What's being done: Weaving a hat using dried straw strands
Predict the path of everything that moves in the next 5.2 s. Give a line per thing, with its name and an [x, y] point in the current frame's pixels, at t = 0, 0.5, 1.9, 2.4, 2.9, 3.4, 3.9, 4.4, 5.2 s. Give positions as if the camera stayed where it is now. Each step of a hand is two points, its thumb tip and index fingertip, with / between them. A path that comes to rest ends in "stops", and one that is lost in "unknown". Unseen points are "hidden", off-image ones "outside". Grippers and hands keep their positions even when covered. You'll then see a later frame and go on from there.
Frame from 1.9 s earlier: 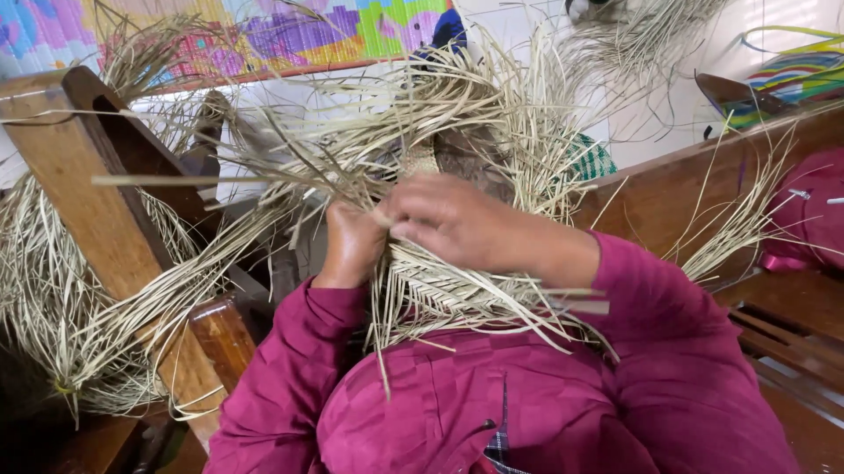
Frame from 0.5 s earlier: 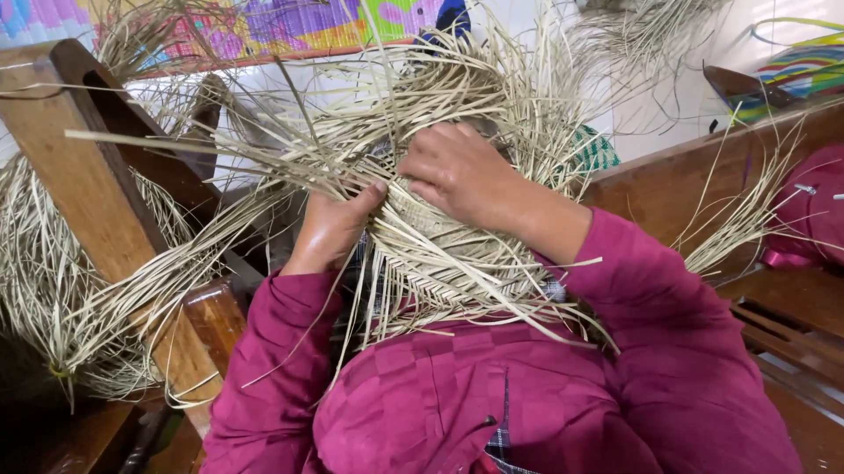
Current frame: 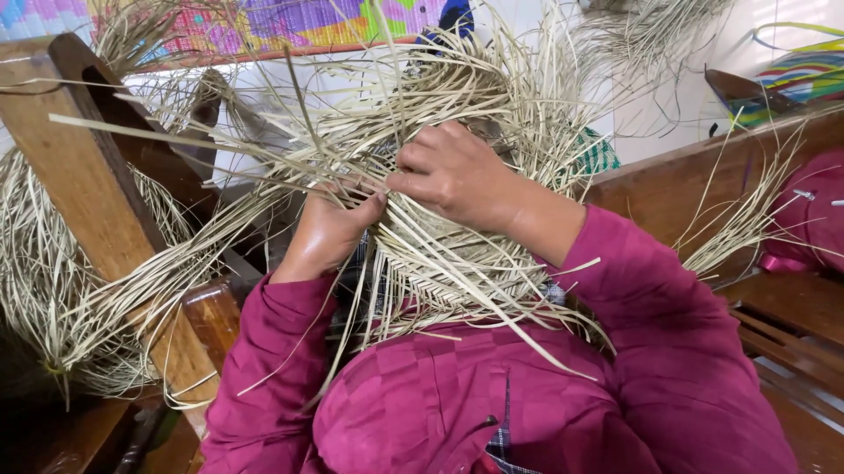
left hand: [387, 187]/[387, 185] [387, 192]/[386, 186] [394, 187]/[392, 190] [387, 182]/[385, 184] [397, 191]/[389, 193] [397, 185]/[394, 188] [390, 178]/[392, 183] [405, 185]/[397, 176] [396, 173]/[393, 173]
right hand: [396, 191]/[392, 186] [389, 186]/[383, 184] [390, 178]/[387, 180] [408, 196]/[405, 193] [374, 175]/[354, 161] [395, 175]/[403, 173] [396, 181]/[390, 181] [389, 185]/[385, 178] [421, 212]/[422, 211]

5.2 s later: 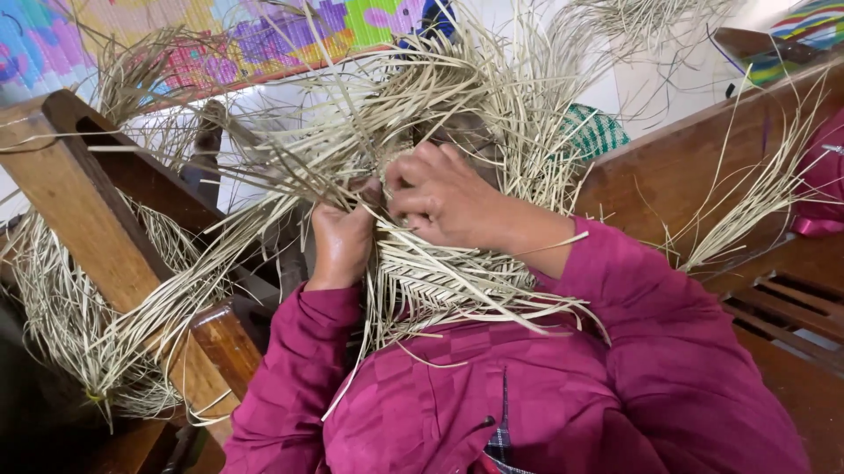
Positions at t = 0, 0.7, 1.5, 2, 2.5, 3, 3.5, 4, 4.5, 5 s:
left hand: [379, 181]/[376, 182] [379, 181]/[380, 187] [380, 179]/[375, 176] [383, 176]/[377, 167] [390, 177]/[381, 171] [381, 176]/[381, 178] [383, 180]/[373, 177] [265, 144]/[271, 154] [365, 224]/[357, 232] [348, 227]/[352, 234]
right hand: [405, 217]/[406, 216] [401, 163]/[400, 164] [362, 126]/[352, 118] [371, 179]/[374, 166] [385, 180]/[386, 173] [387, 192]/[383, 185] [430, 242]/[412, 262] [492, 259]/[460, 279] [490, 262]/[471, 273] [497, 249]/[479, 259]

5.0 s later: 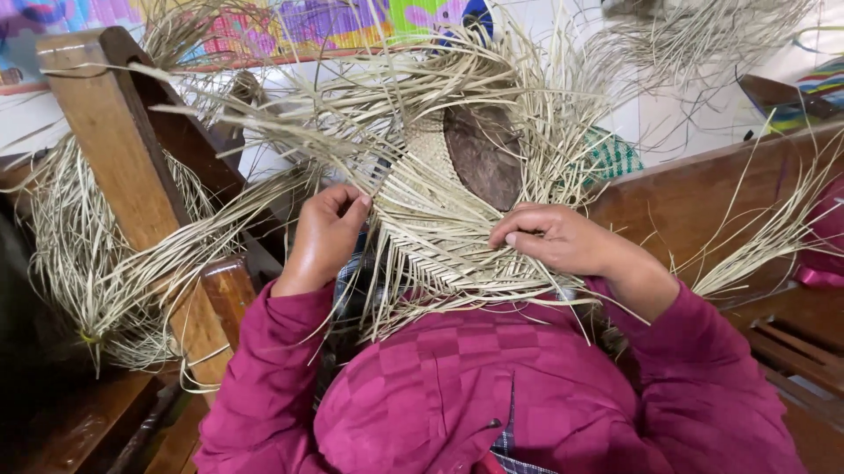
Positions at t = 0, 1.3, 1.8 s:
left hand: [367, 198]/[369, 205] [377, 207]/[384, 204] [377, 208]/[384, 218]
right hand: [510, 238]/[491, 245] [413, 191]/[416, 184] [411, 191]/[380, 178]

